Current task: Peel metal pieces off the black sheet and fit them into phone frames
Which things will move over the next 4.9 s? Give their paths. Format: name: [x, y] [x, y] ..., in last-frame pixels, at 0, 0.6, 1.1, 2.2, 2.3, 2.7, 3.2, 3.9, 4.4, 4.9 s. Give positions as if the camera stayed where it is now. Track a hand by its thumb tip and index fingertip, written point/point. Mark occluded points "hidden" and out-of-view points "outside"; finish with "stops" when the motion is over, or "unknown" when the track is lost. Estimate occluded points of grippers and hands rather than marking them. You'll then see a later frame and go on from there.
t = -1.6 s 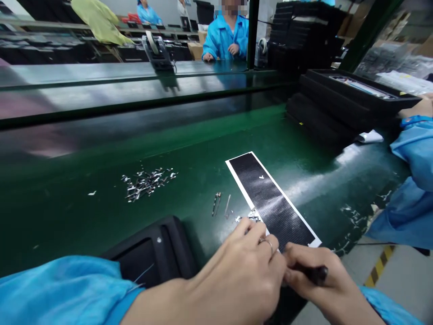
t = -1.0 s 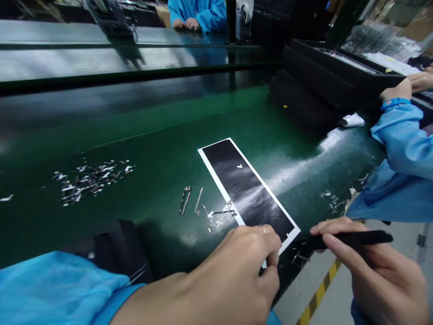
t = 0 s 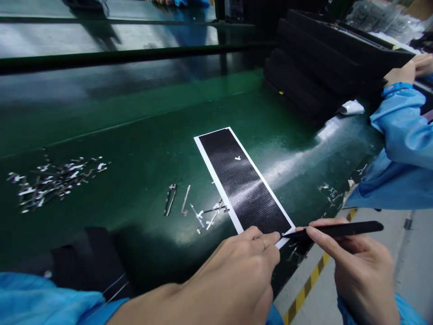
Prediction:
black tweezers: [334, 230] [336, 227] [315, 222] [315, 222] [315, 222] [315, 223] [316, 223] [319, 232] hidden hidden
black sheet with white border: [244, 185] [245, 193] stops
tiny black adhesive strip: hidden [281, 245] [266, 236] [266, 239] [266, 239] [266, 238] [266, 239] [171, 298] hidden hidden
left hand: [265, 275]/[280, 267] [261, 244]/[271, 254] [259, 240]/[269, 245] [260, 243]/[271, 250] [260, 244]/[271, 252] [264, 239]/[271, 253] [265, 242]/[272, 254] [263, 237]/[271, 253] unknown
right hand: [308, 230]/[308, 229] [320, 223]/[315, 223] [300, 220]/[297, 222] [298, 222]/[297, 221] [298, 222]/[296, 221] [296, 221]/[294, 223] [297, 222]/[295, 222] [299, 240]/[293, 247] unknown

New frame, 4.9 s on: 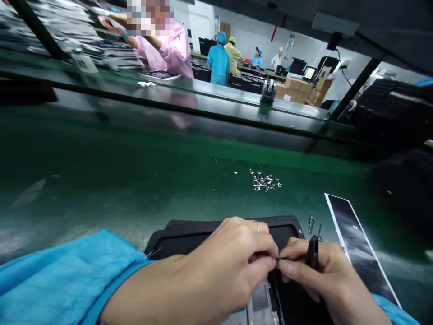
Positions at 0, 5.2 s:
left hand: [272, 253]/[276, 274] [236, 260]/[236, 275]

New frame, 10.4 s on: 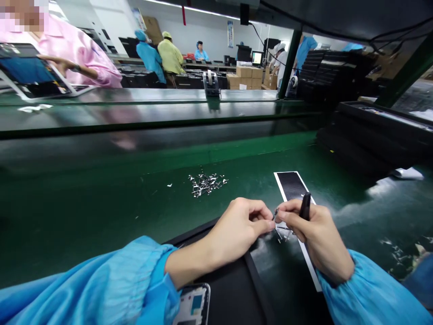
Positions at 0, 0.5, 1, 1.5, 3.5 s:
black tweezers: [304, 210] [316, 214] [311, 229] [307, 238] [344, 267]
thin metal piece: [275, 217] [276, 226] [272, 229] [273, 229] [254, 244]
left hand: [275, 225]/[273, 232] [276, 230]/[273, 240] [274, 228]/[271, 239] [266, 237]/[274, 249] [252, 246]/[250, 260]
right hand: [276, 212]/[276, 215] [280, 220]/[279, 221] [273, 231]/[274, 243] [274, 240]/[277, 255] [293, 247]/[294, 262]

